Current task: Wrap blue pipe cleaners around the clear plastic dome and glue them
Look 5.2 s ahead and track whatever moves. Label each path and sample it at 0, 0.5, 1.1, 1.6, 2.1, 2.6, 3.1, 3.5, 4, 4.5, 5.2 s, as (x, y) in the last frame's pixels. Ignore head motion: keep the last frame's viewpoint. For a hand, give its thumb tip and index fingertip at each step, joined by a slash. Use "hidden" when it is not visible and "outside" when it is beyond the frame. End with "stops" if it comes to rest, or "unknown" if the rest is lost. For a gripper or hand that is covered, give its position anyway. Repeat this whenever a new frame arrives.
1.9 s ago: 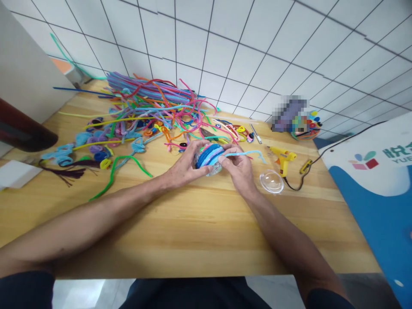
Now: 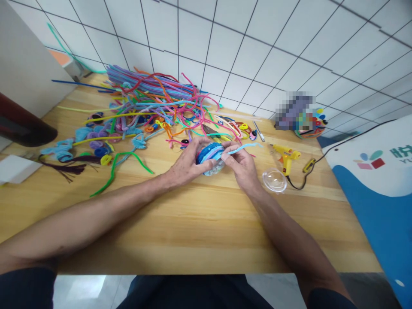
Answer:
bare clear plastic dome: (275, 180) (275, 180) (275, 180) (275, 180) (288, 180) (297, 180) (327, 192) stops
yellow hot glue gun: (287, 156) (287, 156) (287, 156) (287, 156) (287, 156) (287, 156) (287, 156) (287, 156) (287, 156) (276, 156) (255, 157)
right hand: (219, 154)/(222, 156) (218, 156)/(223, 156) (220, 154)/(225, 155) (226, 150)/(225, 147) (248, 169)/(252, 155) (281, 184)/(290, 171) (277, 177)/(281, 167) (224, 148)/(225, 152) (243, 156)/(243, 157) unknown

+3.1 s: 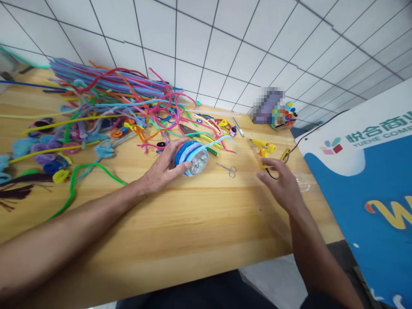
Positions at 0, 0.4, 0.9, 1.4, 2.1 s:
yellow hot glue gun: (265, 149) (265, 149) (265, 149) (253, 152) (231, 156)
left hand: (192, 165)/(189, 140) (194, 168)/(192, 144) (191, 168)/(190, 139) (195, 172)/(194, 140) (192, 165)/(195, 141)
right hand: (256, 172)/(260, 162) (202, 149)/(204, 153) (222, 156)/(222, 156) unknown

